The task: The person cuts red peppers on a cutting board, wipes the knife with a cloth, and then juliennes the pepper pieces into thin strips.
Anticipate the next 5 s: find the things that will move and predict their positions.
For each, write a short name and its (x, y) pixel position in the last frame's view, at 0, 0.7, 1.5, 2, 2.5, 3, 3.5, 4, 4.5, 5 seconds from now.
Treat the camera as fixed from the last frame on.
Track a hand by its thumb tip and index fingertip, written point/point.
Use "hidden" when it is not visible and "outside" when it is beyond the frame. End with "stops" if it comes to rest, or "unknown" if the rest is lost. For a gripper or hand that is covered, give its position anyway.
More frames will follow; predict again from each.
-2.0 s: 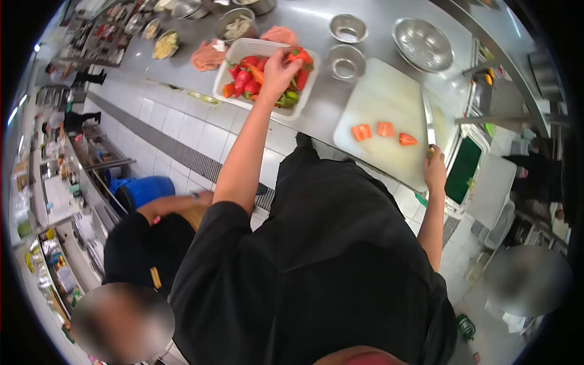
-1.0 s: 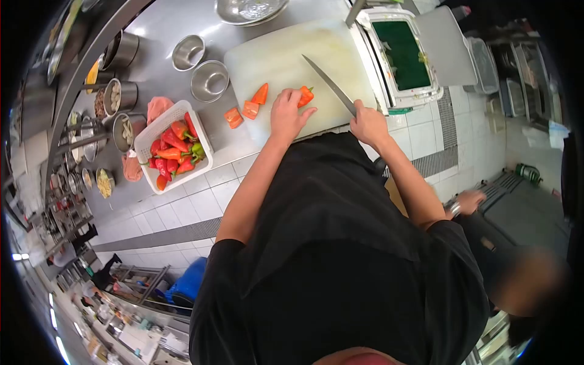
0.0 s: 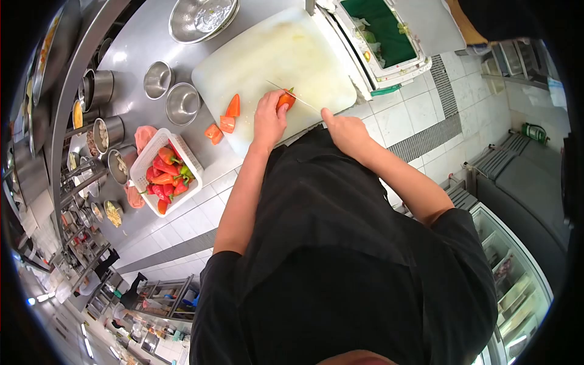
chef's knife: (303, 102) (317, 92) (291, 96) (299, 115) (290, 101) (302, 112) (293, 113) (305, 126) (307, 113) (293, 120)
orange-red pepper: (285, 101) (283, 97) (282, 96) (264, 109) hidden hidden hidden hidden hidden hidden
pepper half piece: hidden hidden hidden hidden (265, 121) (269, 112) (266, 113) (265, 111) (241, 83) (250, 115)
left hand: (285, 102)/(284, 90) (281, 100)/(275, 92) (282, 101)/(277, 92) (261, 114)/(260, 108) (262, 125)/(262, 120) (268, 125)/(272, 115) (267, 122)/(271, 116) (265, 114)/(259, 106) (244, 85)/(239, 86) (256, 115)/(248, 110)
right hand: (333, 122)/(332, 117) (351, 116)/(349, 111) (327, 114)/(321, 106) (342, 130)/(337, 124) (329, 110)/(319, 99) (331, 130)/(313, 105) (321, 128)/(304, 104) (333, 138)/(314, 116) (340, 130)/(320, 105) (322, 132)/(302, 109)

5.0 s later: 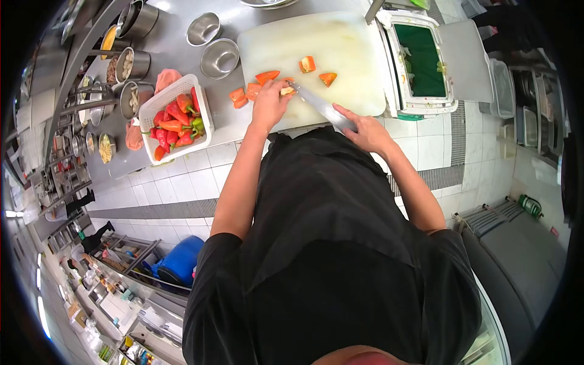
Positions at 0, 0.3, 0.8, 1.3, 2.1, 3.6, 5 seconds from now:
chef's knife: (323, 108) (315, 108) (320, 106) (350, 107) (343, 100) (335, 103) (373, 103)
pepper half piece: (308, 64) (308, 64) (308, 64) (309, 66) (313, 78) (306, 80) (290, 70)
short pepper tip: (328, 79) (328, 79) (328, 79) (328, 79) (328, 79) (328, 79) (339, 65)
left hand: (288, 92)/(283, 85) (277, 84)/(269, 86) (275, 94)/(271, 93) (305, 68)/(314, 61) (313, 89)/(311, 84) (303, 92)/(304, 84) (334, 52)/(338, 45)
right hand: (346, 128)/(335, 100) (343, 128)/(328, 101) (345, 128)/(333, 99) (371, 134)/(362, 107) (365, 126)/(357, 98) (359, 124)/(347, 98) (389, 139)/(392, 125)

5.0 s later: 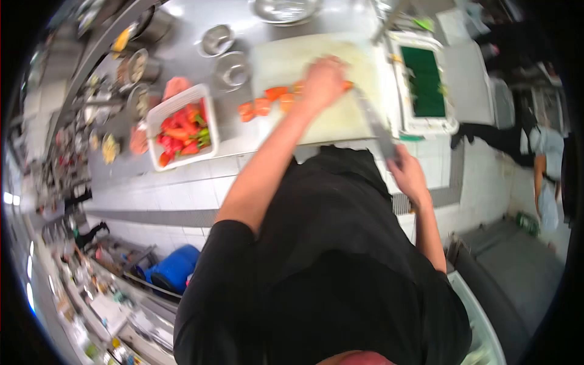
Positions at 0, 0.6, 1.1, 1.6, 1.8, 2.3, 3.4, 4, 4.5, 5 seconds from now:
chef's knife: (376, 124) (358, 131) (362, 115) (372, 111) (366, 117) (366, 136) (375, 119) (361, 125) (355, 120) (361, 124)
slender orange-red pepper: hidden hidden hidden (333, 111) (331, 111) (335, 113) (348, 106) (349, 104) (321, 105) (333, 108)
short pepper tip: (346, 86) (308, 78) stops
left hand: (342, 73)/(346, 66) (186, 115)/(178, 121) (182, 119)/(172, 120) (335, 113)/(338, 92) (336, 115)/(334, 102) (337, 115)/(340, 104) (346, 109)/(344, 99) (346, 108)/(345, 99) (316, 113)/(318, 100) (332, 116)/(334, 107)
right hand: (390, 159)/(393, 146) (382, 154)/(384, 150) (383, 146)/(382, 135) (388, 144)/(389, 136) (387, 152)/(387, 144) (387, 166)/(387, 161) (390, 154)/(395, 150) (381, 158)/(380, 150) (382, 151)/(380, 143) (386, 154)/(384, 147)

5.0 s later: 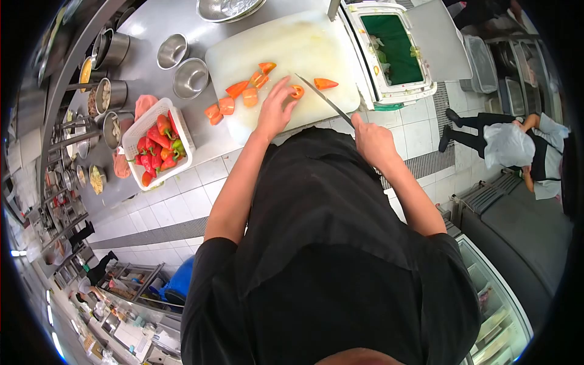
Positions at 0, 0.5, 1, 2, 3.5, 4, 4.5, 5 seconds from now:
chef's knife: (329, 102) (319, 110) (324, 98) (326, 127) (323, 133) (347, 111) (333, 113) (331, 118)
pepper half piece: hidden hidden (283, 101) (287, 96) (273, 91) (260, 79) stops
pepper half piece: hidden hidden (301, 73) (301, 73) (301, 73) (304, 86) (299, 93) (298, 92)
left hand: (297, 100)/(297, 91) (288, 100)/(291, 95) (287, 109)/(283, 100) (288, 102)/(286, 98) (271, 90)/(274, 84) (306, 94)/(304, 84) (296, 101)/(294, 97) (296, 100)/(293, 92)
right hand: (362, 128)/(358, 121) (351, 130)/(346, 123) (350, 123)/(342, 101) (351, 145)/(339, 121) (351, 149)/(336, 127) (371, 139)/(362, 112) (360, 135)/(349, 112) (352, 136)/(341, 112)

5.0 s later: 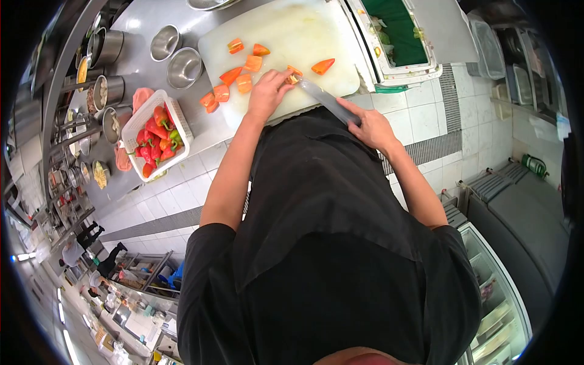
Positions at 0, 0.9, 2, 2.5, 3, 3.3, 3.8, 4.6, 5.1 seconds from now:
chef's knife: (328, 101) (332, 99) (330, 83) (299, 105) (387, 65) (341, 75) (339, 96) (332, 91) (327, 92)
large red pepper: hidden hidden hidden hidden hidden hidden (142, 127) (303, 81) (302, 81)
pepper half piece: (293, 76) (263, 84) (239, 81) stops
long pepper tip: (323, 67) (323, 67) (297, 50) (300, 25) (298, 21) stops
left hand: (292, 83)/(288, 75) (256, 79)/(260, 75) (225, 62)/(227, 51) (274, 35)/(284, 28) (301, 77)/(303, 54) (154, 124)/(149, 122) (142, 116)/(139, 120) (308, 84)/(303, 70) (306, 82)/(302, 70)
right hand: (352, 120)/(339, 95) (362, 124)/(355, 100) (359, 107)/(356, 91) (331, 121)/(331, 111) (398, 101)/(402, 91) (366, 111)/(360, 89) (368, 120)/(367, 113) (364, 124)/(363, 117) (358, 121)/(354, 111)

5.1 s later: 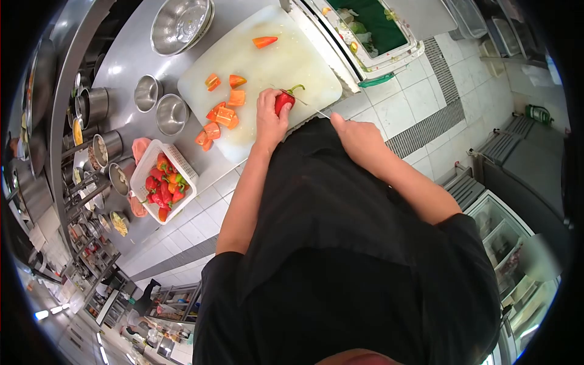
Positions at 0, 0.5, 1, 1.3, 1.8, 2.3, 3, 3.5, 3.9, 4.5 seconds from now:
chef's knife: (310, 108) (293, 100) (366, 65) (326, 89) (314, 101) (295, 86) (301, 106) (291, 90) (301, 104) (289, 105)
large red pepper: (284, 102) (280, 103) (285, 106) (295, 88) (287, 80) (286, 80) (270, 92) hidden hidden hidden
left hand: (288, 102)/(280, 91) (284, 103)/(278, 90) (270, 101)/(278, 89) (290, 94)/(282, 81) (283, 93)/(279, 79) (283, 94)/(279, 79) (267, 100)/(266, 91) (262, 118)/(263, 111) (271, 119)/(272, 111) (268, 120)/(274, 107)
right hand: (347, 129)/(341, 120) (327, 121)/(324, 115) (386, 96)/(386, 88) (355, 118)/(358, 109) (354, 125)/(349, 118) (331, 103)/(325, 97) (346, 123)/(338, 116) (333, 102)/(326, 94) (334, 122)/(318, 101) (321, 118)/(305, 99)

